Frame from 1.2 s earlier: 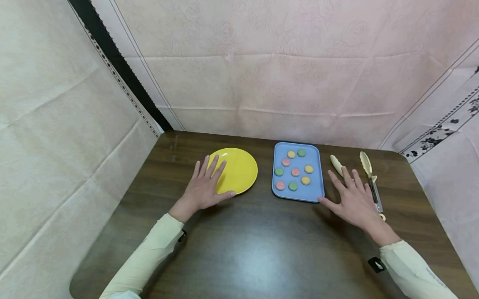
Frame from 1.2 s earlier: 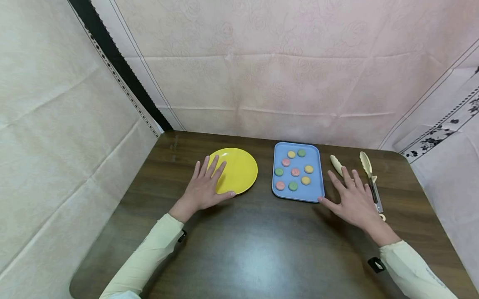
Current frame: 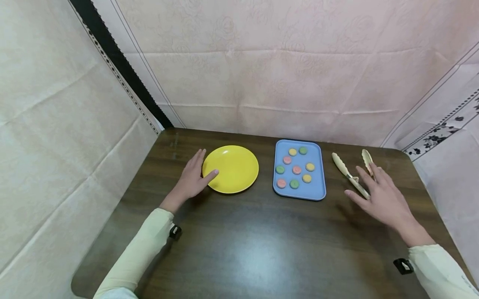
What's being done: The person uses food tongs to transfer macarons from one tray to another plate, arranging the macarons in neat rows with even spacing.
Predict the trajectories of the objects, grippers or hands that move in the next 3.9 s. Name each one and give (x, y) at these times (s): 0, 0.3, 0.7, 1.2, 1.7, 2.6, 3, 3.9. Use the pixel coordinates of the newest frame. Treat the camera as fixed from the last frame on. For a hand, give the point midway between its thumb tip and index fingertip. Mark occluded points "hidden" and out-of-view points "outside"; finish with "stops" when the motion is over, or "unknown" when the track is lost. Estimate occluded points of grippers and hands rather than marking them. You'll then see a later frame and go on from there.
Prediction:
cream-tipped metal food tongs: (361, 174) (361, 174) (361, 174) (361, 174) (363, 177) (367, 174) (367, 172) (341, 183)
left hand: (210, 160) (204, 160) (203, 166) (207, 172) stops
right hand: (351, 179) (364, 177) (373, 180) (366, 186) (364, 191) (374, 185) (379, 184) (354, 192)

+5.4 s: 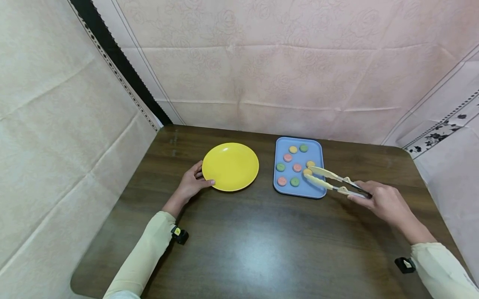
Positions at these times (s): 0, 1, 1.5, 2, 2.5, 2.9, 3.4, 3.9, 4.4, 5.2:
cream-tipped metal food tongs: (341, 183) (293, 157) (266, 151) (247, 156) (243, 157) (251, 154) (287, 160) (319, 174) (327, 189) (326, 190)
yellow macaron: (308, 172) (266, 146) (240, 144) (225, 152) (222, 153) stops
right hand: (351, 190) (305, 163) (274, 158) (256, 160) (251, 162) (260, 161) (297, 166) (328, 183) (339, 197) (338, 198)

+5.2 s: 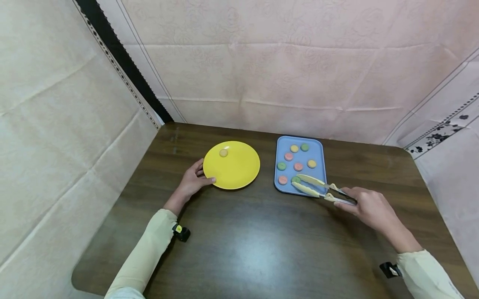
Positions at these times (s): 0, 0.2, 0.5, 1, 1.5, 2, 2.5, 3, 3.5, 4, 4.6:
cream-tipped metal food tongs: (326, 189) (326, 189) (323, 181) (298, 159) (270, 154) (257, 155) (255, 155) (271, 152) (302, 161) (310, 181) (313, 187)
green macaron: (296, 179) (296, 179) (293, 170) (269, 150) (245, 146) (234, 150) stops
right hand: (338, 197) (337, 196) (334, 188) (310, 166) (279, 160) (265, 160) (263, 160) (280, 159) (313, 168) (322, 188) (324, 193)

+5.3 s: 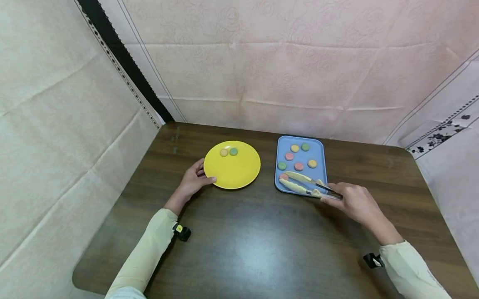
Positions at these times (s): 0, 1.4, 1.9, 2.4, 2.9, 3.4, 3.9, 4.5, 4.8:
cream-tipped metal food tongs: (312, 185) (272, 156) (267, 155) (266, 155) (273, 153) (295, 158) (314, 167) (325, 177) (325, 178)
pink macaron: (284, 177) (246, 149) (244, 150) stops
right hand: (324, 192) (280, 161) (275, 159) (274, 159) (281, 160) (304, 164) (325, 174) (335, 186) (335, 186)

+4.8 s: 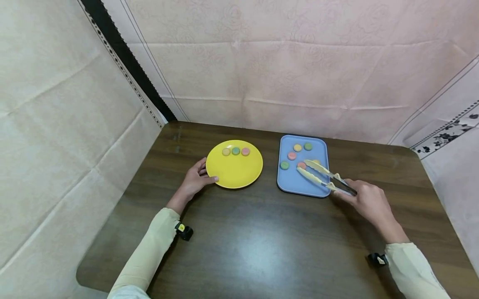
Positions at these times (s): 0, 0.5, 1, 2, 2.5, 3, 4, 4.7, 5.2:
cream-tipped metal food tongs: (328, 178) (327, 178) (326, 176) (294, 158) (268, 152) (250, 158) (257, 159) (300, 158) (313, 170)
pink macaron: (302, 165) (302, 165) (300, 162) (267, 148) (241, 144) (227, 154) (225, 161) stops
right hand: (338, 187) (337, 187) (336, 185) (305, 165) (277, 158) (260, 163) (266, 164) (311, 165) (324, 178)

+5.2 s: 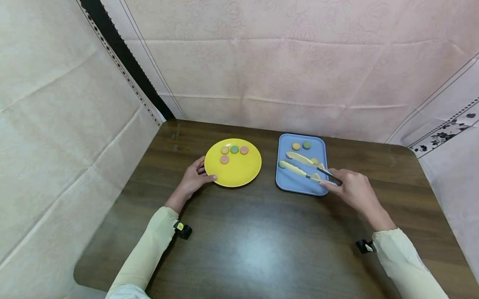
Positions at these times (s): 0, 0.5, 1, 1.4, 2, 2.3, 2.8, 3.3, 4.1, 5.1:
cream-tipped metal food tongs: (312, 169) (310, 172) (309, 172) (310, 171) (301, 159) (288, 154) (266, 156) (259, 161) (272, 158) (338, 166)
green macaron: (282, 164) (282, 164) (283, 163) (284, 160) (274, 147) (260, 144) (240, 149) (235, 156) stops
right hand: (323, 177) (321, 180) (319, 180) (321, 178) (312, 167) (299, 162) (275, 163) (267, 167) (282, 164) (347, 175)

